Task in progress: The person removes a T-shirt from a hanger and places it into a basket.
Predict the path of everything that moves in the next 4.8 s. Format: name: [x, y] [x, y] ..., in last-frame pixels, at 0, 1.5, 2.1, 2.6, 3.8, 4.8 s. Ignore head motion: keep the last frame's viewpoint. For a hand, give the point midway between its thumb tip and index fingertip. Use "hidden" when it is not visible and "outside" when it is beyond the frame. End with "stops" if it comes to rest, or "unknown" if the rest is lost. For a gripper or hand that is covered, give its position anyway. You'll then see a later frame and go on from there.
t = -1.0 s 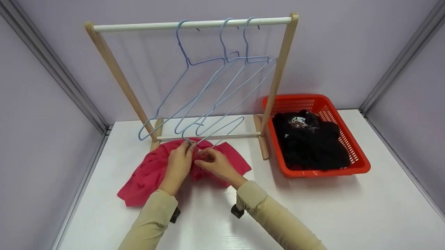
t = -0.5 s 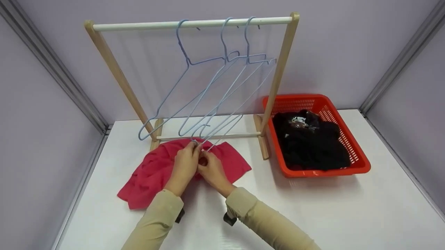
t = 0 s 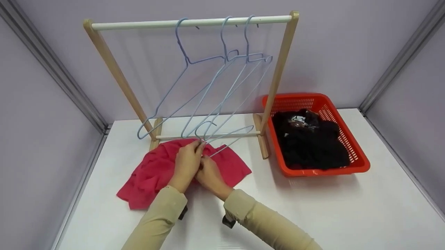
red T-shirt: [168, 170] [195, 174] [192, 172] [192, 172] [203, 172] hidden
light blue wire hanger: [209, 147] [200, 139] [194, 144] [184, 152] [170, 161] hidden
left hand: [206, 145] [192, 131] [186, 140] [178, 148] [169, 153] unknown
right hand: [193, 162] [208, 204] [203, 178] [193, 189] [230, 156] unknown

